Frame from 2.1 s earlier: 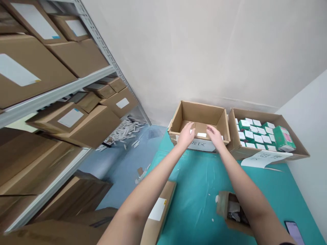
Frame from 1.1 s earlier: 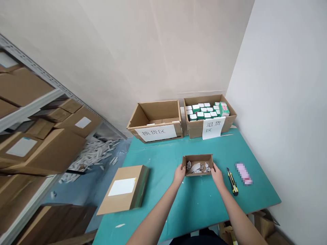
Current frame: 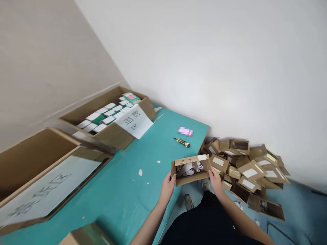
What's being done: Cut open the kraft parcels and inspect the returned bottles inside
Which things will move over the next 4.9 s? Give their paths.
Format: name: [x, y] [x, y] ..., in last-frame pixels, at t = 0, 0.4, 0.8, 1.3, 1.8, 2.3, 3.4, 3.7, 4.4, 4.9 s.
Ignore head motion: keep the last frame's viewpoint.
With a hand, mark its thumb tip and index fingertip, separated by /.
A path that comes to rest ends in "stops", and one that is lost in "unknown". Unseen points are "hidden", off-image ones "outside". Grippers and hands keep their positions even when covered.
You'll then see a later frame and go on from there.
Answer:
small open cardboard box with crumpled paper: [192, 169] [221, 164] [236, 156] [236, 151] hidden hidden hidden hidden hidden hidden
taped kraft parcel with white labels: [84, 238] [84, 238] [84, 238] [84, 238] [84, 238] [84, 238] outside [113, 231] [158, 180] [162, 177]
left hand: [175, 174]/[176, 169] [211, 160]/[210, 158] [225, 151]/[223, 148] [223, 160]/[220, 156] [193, 179]/[190, 174] [146, 235]/[143, 229] outside unknown
right hand: [209, 169]/[207, 165] [239, 171]/[235, 167] [251, 164]/[249, 162] [250, 166]/[247, 164] [221, 160]/[218, 157] [169, 191]/[167, 186] outside/[73, 239] [94, 230]/[101, 218] [165, 171]/[168, 166] [157, 160]/[158, 160]

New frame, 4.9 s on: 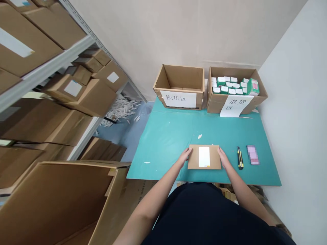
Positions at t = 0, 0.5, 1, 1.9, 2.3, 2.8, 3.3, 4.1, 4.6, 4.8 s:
taped kraft parcel with white labels: [204, 157] [206, 153] [207, 149] [207, 152] [206, 159] [206, 152] [206, 158] [206, 152] [213, 151] [215, 151]
left hand: [192, 147]/[191, 147] [190, 149]/[189, 147] [196, 150]/[193, 142] [195, 155]/[192, 145] [195, 153]/[193, 148] [194, 153]/[192, 146] [197, 151]/[194, 146] [190, 155]/[187, 148] [191, 154]/[190, 149] [193, 154]/[193, 149]
right hand: [218, 148]/[216, 147] [223, 152]/[222, 149] [225, 147]/[223, 144] [224, 151]/[224, 147] [220, 154]/[219, 149] [223, 152]/[222, 149] [217, 152]/[219, 146] [221, 158]/[216, 151] unknown

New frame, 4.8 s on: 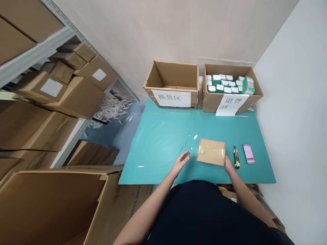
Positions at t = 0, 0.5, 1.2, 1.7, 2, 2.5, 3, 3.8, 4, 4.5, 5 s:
taped kraft parcel with white labels: [211, 152] [215, 150] [203, 158] [208, 154] [208, 156] [209, 158] [206, 157] [203, 154] [203, 154] [202, 154] [205, 154]
yellow and black utility knife: [236, 157] [236, 157] [236, 157] [236, 157] [236, 157] [236, 157] [236, 157] [239, 154] [239, 154] [241, 153] [218, 153]
left hand: [188, 157]/[189, 151] [186, 156]/[187, 152] [186, 157]/[184, 152] [184, 157]/[183, 152] [184, 157]/[183, 153] [183, 160]/[183, 155] [190, 162]/[189, 156] [190, 159]/[187, 156] [190, 159]/[187, 156] [189, 158]/[187, 157] [192, 159]/[190, 158]
right hand: [222, 151]/[217, 151] [224, 153]/[224, 147] [220, 154]/[219, 151] [223, 156]/[223, 152] unknown

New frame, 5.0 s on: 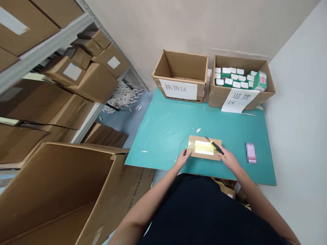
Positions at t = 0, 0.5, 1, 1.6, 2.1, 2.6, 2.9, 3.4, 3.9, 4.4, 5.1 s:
yellow and black utility knife: [216, 146] [199, 147] [199, 146] [198, 146] [198, 145] [199, 146] [202, 146] [206, 147] [218, 149] [230, 151] [234, 156]
right hand: [219, 153]/[216, 145] [208, 151]/[200, 146] [207, 149]/[198, 146] [207, 149]/[197, 146] [208, 148]/[197, 146] [208, 149]/[198, 147] [212, 149]/[201, 147] [214, 149]/[204, 148] [226, 151]/[215, 149] [242, 156]/[228, 152] [244, 161]/[232, 155]

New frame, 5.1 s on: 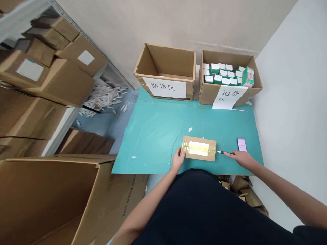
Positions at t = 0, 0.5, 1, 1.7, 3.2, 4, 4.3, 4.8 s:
yellow and black utility knife: [226, 154] [233, 155] [226, 157] [224, 154] [224, 163] [225, 168] [228, 157] [216, 145]
left hand: [185, 150]/[183, 146] [191, 152]/[188, 139] [194, 153]/[198, 139] [196, 147]/[198, 138] [196, 147]/[197, 139] [196, 147]/[198, 139] [196, 148]/[197, 140] [195, 144]/[190, 136]
right hand: [236, 157]/[225, 153] [237, 161]/[233, 152] [226, 161]/[225, 153] [226, 158]/[223, 150] [224, 167]/[223, 159] [225, 173]/[224, 164] [226, 162]/[229, 156] [213, 148]/[214, 148]

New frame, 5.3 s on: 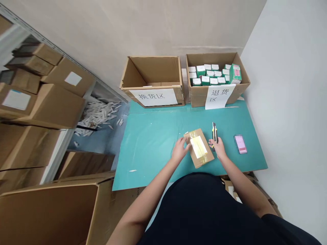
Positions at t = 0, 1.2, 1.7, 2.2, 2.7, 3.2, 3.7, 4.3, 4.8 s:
yellow and black utility knife: [215, 134] [223, 149] [222, 152] [222, 153] [222, 154] [223, 158] [223, 162] [229, 157] [229, 146]
left hand: [189, 144]/[188, 136] [196, 152]/[198, 141] [198, 160]/[198, 146] stops
right hand: [210, 139]/[213, 139] [220, 153]/[222, 150] [223, 158]/[222, 149] [223, 158]/[222, 149] [223, 160]/[221, 150] [225, 165]/[222, 155] [224, 169]/[222, 158] [229, 163]/[229, 155] [227, 151]/[230, 148]

